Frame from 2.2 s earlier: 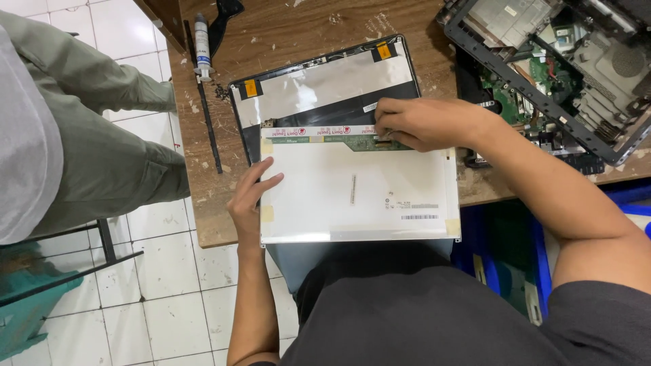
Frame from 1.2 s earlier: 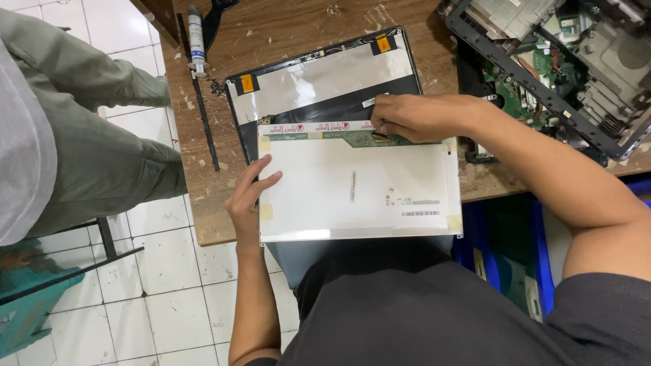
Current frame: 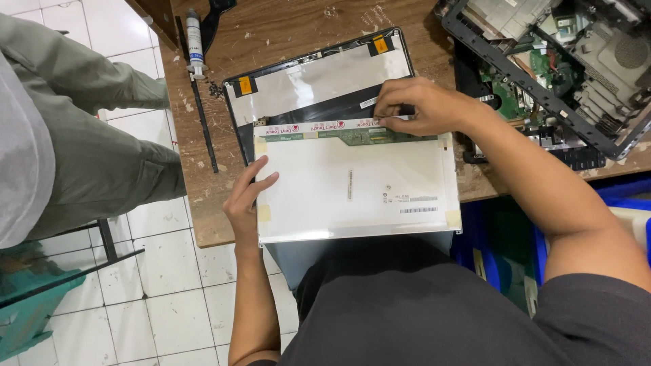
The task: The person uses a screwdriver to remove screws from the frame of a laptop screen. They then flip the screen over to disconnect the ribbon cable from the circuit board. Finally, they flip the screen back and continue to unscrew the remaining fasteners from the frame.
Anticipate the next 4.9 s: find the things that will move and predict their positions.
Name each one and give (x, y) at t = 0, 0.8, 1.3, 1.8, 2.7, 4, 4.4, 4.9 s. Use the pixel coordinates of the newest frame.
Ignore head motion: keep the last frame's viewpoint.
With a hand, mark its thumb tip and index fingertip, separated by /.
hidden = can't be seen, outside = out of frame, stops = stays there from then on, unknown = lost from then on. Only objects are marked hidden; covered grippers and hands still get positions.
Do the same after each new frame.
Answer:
laptop LCD screen panel: (356, 178) (356, 179) (358, 176) (353, 148) (338, 74) (352, 46) (352, 41) (359, 68)
left hand: (283, 184)/(278, 175) (281, 186)/(276, 175) (280, 180)/(275, 171) (259, 143)/(241, 143) (184, 87)/(227, 88) (219, 37)/(240, 68) (227, 32)/(246, 64) (210, 33)/(256, 50)
right hand: (379, 134)/(380, 125) (402, 94)/(394, 80) (460, 124)/(438, 110) (454, 110)/(443, 92) (462, 107)/(448, 99) (452, 178)/(461, 132) (441, 182)/(454, 141) (456, 140)/(453, 97)

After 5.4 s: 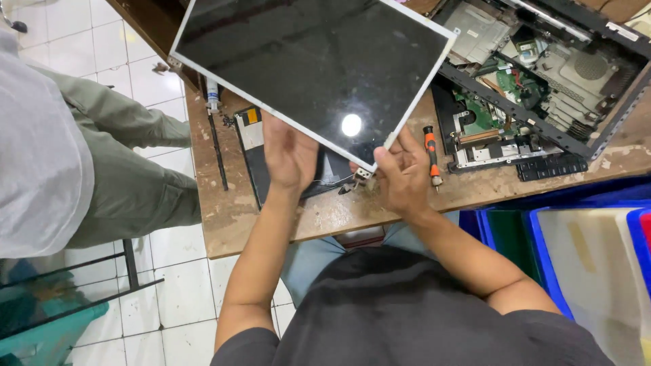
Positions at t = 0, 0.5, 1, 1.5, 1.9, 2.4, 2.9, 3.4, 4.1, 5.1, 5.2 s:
laptop LCD screen panel: (315, 61) (294, 72) (315, 81) (322, 76) (328, 67) (331, 67) (329, 64) (327, 62) (325, 63) (325, 74) (325, 72)
orange and black screwdriver: (432, 158) (429, 150) (439, 145) (451, 169) (408, 194) (409, 188) (407, 179) (404, 172) (398, 167) stops
left hand: (239, 128)/(270, 77) (264, 92)/(254, 80) (294, 104)/(267, 86) (297, 97)/(274, 80) (304, 90)/(285, 72) (308, 88)/(286, 69) (308, 84)/(284, 68) (312, 76)/(282, 72) (313, 78)/(282, 72) (318, 84)/(289, 77) (319, 85)/(289, 78)
right hand: (378, 152)/(385, 115) (403, 171)/(411, 156) (441, 163)/(445, 140) (431, 172)/(490, 118) (408, 200)/(451, 198) (400, 195)/(426, 201) (399, 190)/(419, 200) (402, 181)/(409, 206) (407, 201)/(410, 210) stops

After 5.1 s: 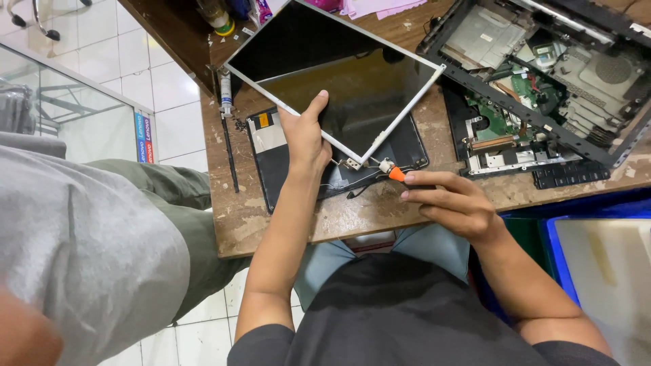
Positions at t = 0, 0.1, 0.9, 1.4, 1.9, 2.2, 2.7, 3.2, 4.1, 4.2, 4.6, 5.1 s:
laptop LCD screen panel: (335, 75) (334, 74) (338, 74) (341, 70) (337, 68) (343, 68) (347, 72) (360, 77) (355, 70) (355, 71) (359, 73) (361, 76)
orange and black screwdriver: (402, 177) (402, 175) (411, 169) (419, 170) (417, 174) (409, 174) (400, 185) (400, 184) (396, 171) (399, 171) stops
left hand: (328, 86)/(298, 79) (328, 87)/(299, 80) (330, 88)/(302, 82) (333, 86)/(303, 78) (330, 84)/(306, 79) (321, 86)/(311, 85) (328, 96)/(322, 95) (350, 103)/(323, 106) (371, 103)/(356, 100) stops
right hand: (413, 207)/(422, 212) (413, 206)/(421, 212) (423, 177)/(429, 205) (427, 174)/(432, 198) (416, 178)/(421, 178) (412, 177)/(413, 173) (407, 190)/(393, 179) (403, 194)/(396, 180) (396, 183)/(390, 166) (396, 183)/(393, 168) (398, 179)/(405, 173) (400, 179)/(412, 176)

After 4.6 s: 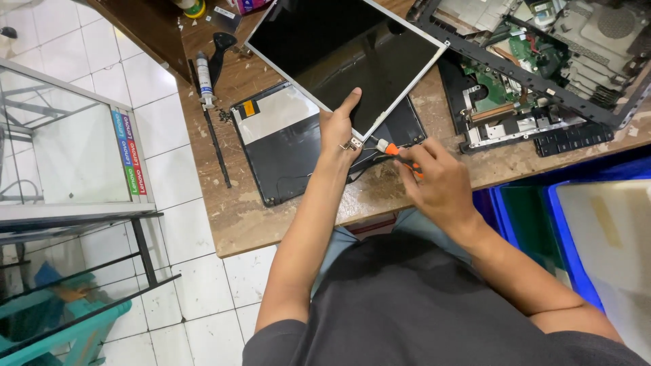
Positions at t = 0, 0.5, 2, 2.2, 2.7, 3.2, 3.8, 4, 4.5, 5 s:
laptop LCD screen panel: (346, 51) (348, 54) (348, 55) (349, 54) (349, 56) (352, 56) (352, 57) stops
orange and black screwdriver: (399, 155) (401, 157) (404, 157) (404, 156) (405, 156) (407, 155) (409, 156) (416, 156) (411, 157) (398, 148)
left hand: (363, 86)/(346, 84) (365, 85)/(347, 82) (360, 92)/(346, 90) (361, 91)/(346, 90) (361, 90)/(347, 89) (363, 91)/(349, 92) (364, 93)/(350, 94) (365, 93)/(351, 95) (359, 96)/(355, 97) (359, 100)/(362, 100)
right hand: (396, 163)/(403, 156) (399, 163)/(410, 158) (397, 161)/(411, 153) (400, 160)/(409, 158) (400, 163)/(411, 151) (400, 161)/(415, 151) (405, 159)/(414, 158) (411, 159)/(420, 157) (406, 162)/(416, 157) (392, 155)/(402, 147)

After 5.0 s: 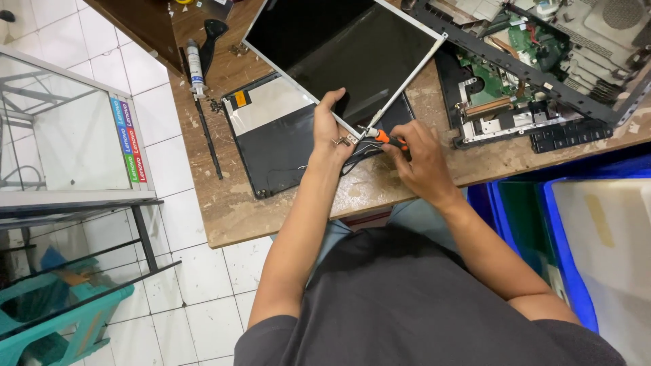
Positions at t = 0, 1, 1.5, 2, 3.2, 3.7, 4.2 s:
laptop LCD screen panel: (343, 49) (334, 66) (325, 73) (309, 81) (300, 84) stops
orange and black screwdriver: (388, 139) (382, 133) (456, 111) (439, 75) (415, 134) (408, 150) (403, 148)
left hand: (349, 89)/(353, 89) (334, 114)/(332, 108) (301, 128)/(308, 119) (263, 159)/(294, 134) (368, 121)/(385, 126) (378, 123)/(382, 125) (378, 123)/(380, 122)
right hand: (381, 146)/(391, 139) (387, 131)/(374, 139) (439, 118)/(441, 113) (402, 90)/(424, 97) (418, 140)/(411, 147) (407, 151)/(403, 141) (402, 153)/(398, 143)

